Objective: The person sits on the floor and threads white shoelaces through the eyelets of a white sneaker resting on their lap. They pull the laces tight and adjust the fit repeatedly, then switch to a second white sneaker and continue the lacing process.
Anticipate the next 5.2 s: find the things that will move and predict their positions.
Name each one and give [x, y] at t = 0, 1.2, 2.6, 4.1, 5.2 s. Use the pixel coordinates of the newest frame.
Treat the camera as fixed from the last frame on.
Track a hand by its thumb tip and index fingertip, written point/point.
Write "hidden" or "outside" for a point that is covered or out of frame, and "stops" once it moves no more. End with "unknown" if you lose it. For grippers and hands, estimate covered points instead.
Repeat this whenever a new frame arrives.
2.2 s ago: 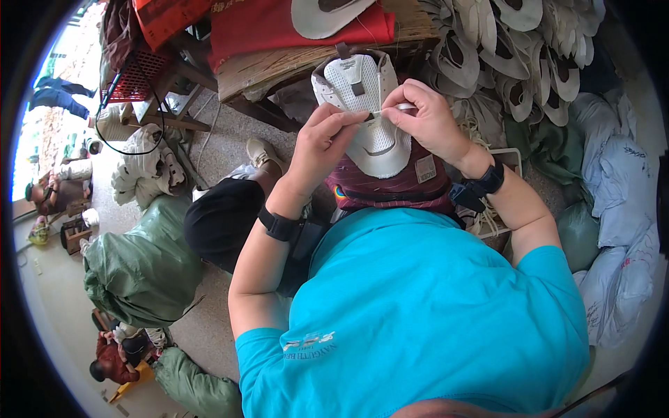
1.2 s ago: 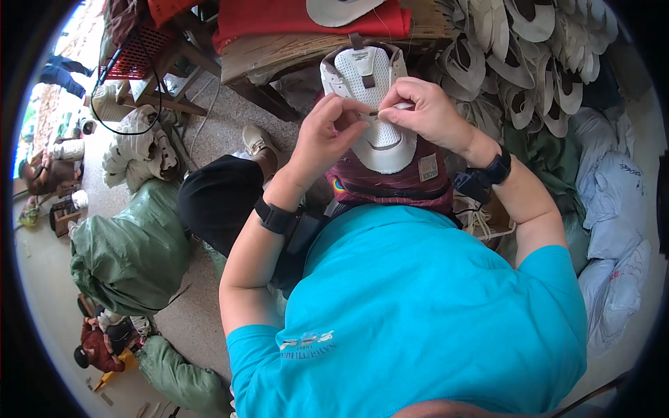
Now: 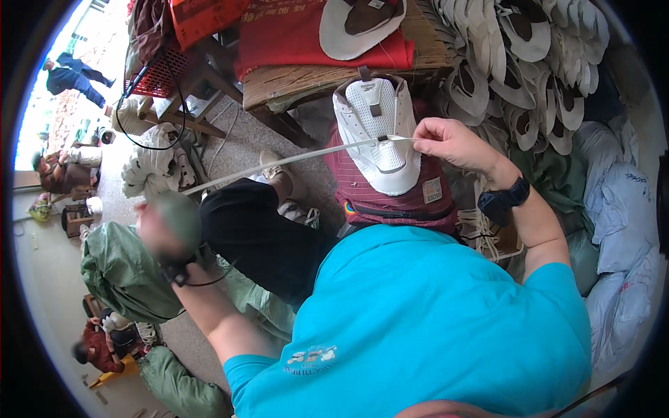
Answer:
white shoelace: [337, 148] [419, 145] [382, 137] [388, 131] [402, 146]
left hand: [136, 192]/[137, 185] [365, 147]/[368, 157] [358, 153]/[363, 137] [385, 118]/[375, 124] [411, 130]/[405, 124]
right hand: [417, 148]/[417, 148] [540, 190]/[537, 193] [401, 140]/[396, 121] [419, 138]/[401, 121] [416, 134]/[415, 119]

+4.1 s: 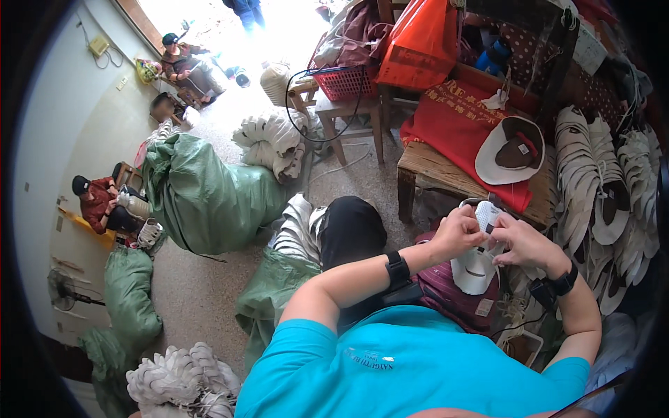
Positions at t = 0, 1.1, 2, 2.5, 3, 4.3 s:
white sneaker upper: [478, 251] [480, 247] [477, 249] [480, 248] [493, 243] [481, 244]
white shoelace: [480, 248] [481, 265] [459, 244] [458, 247] [529, 236] [490, 212]
left hand: [483, 237]/[473, 238] [493, 256]/[492, 250] [482, 209]/[485, 203] [478, 199]/[481, 192] [509, 252]/[509, 268] [491, 153]/[512, 174]
right hand: [498, 265]/[494, 246] [496, 261]/[503, 250] [480, 224]/[474, 223] [480, 222]/[478, 223] [632, 95]/[623, 88] [457, 266]/[462, 260]

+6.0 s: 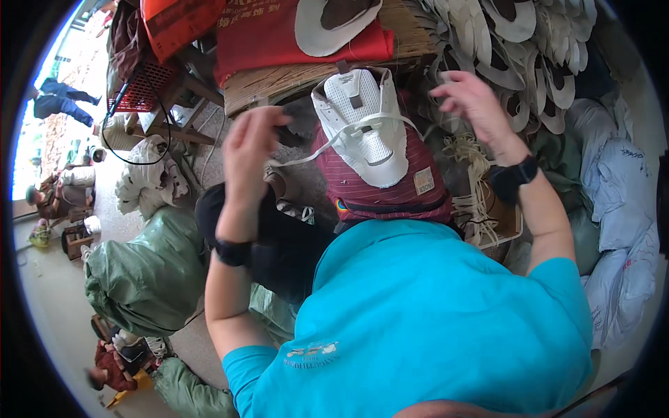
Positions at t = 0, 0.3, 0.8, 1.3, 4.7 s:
white shoelace: [361, 122] [367, 121] [363, 126] [365, 127] [357, 93]
left hand: [250, 117]/[262, 111] [334, 128]/[346, 136] [339, 134]/[343, 142] [335, 135]/[341, 114] [343, 143]/[338, 133]
right hand: [459, 87]/[454, 80] [393, 112]/[393, 117] [393, 121]/[390, 114] [400, 115]/[384, 100] unknown

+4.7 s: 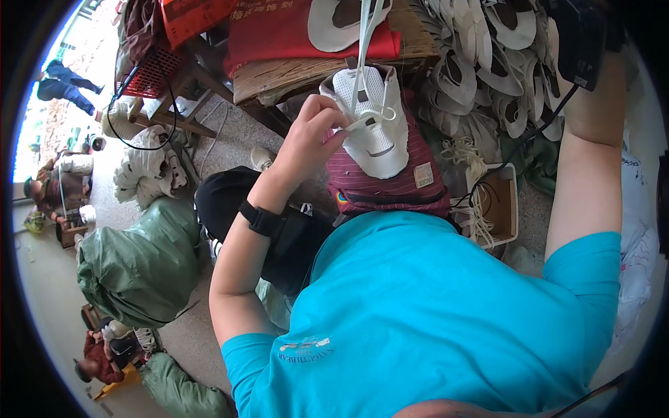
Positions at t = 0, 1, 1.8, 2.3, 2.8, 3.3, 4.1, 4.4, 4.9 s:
white shoelace: [362, 89] [384, 71] [357, 110] [359, 109] [366, 110] [365, 116] stops
left hand: [347, 136]/[342, 126] [277, 45]/[303, 41] [197, 118]/[210, 109] [153, 140]/[161, 128] [143, 148]/[148, 139] [328, 110]/[339, 118] [342, 119]/[338, 124] [333, 119]/[337, 101] [348, 110]/[342, 114]

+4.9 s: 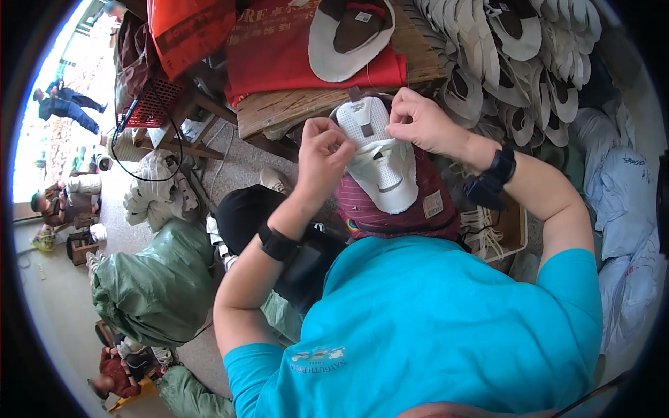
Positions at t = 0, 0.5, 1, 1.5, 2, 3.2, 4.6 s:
white shoelace: [374, 147] [360, 154] [372, 149] [372, 150] [371, 149] [369, 142] [369, 139]
left hand: [355, 142]/[350, 145] [331, 116]/[335, 121] [359, 144]/[355, 136] [361, 144]/[354, 137] [361, 142]/[354, 135] [361, 133]/[352, 127] [350, 143]/[347, 140]
right hand: [389, 130]/[394, 128] [383, 121]/[381, 116] [389, 132]/[387, 125] [383, 136]/[380, 129] [378, 129]/[376, 124] [382, 130]/[369, 120] [327, 87]/[320, 87]

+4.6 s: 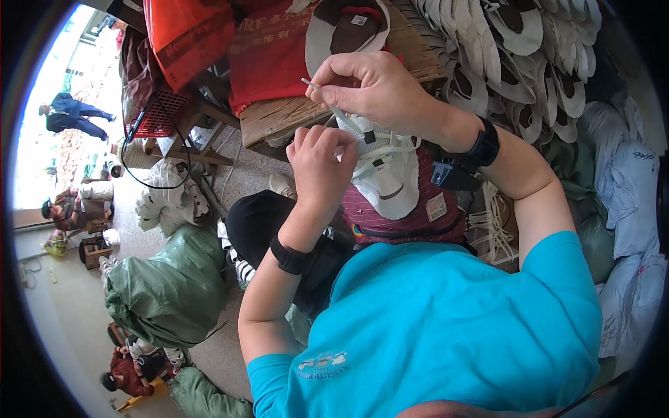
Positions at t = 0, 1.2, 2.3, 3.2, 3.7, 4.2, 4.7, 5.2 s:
left hand: [351, 148]/[348, 145] [368, 138]/[363, 131] [281, 135]/[278, 133] [340, 154]/[333, 151] [351, 160]/[349, 169] [339, 145]/[327, 136] [355, 157]/[350, 147] [360, 158]/[359, 154]
right hand: [321, 94]/[314, 94] [392, 131]/[392, 128] [487, 80]/[489, 78] [380, 126]/[384, 120] [388, 117]/[387, 114] [415, 136]/[412, 122] [402, 126]/[399, 111] [383, 127]/[385, 120]

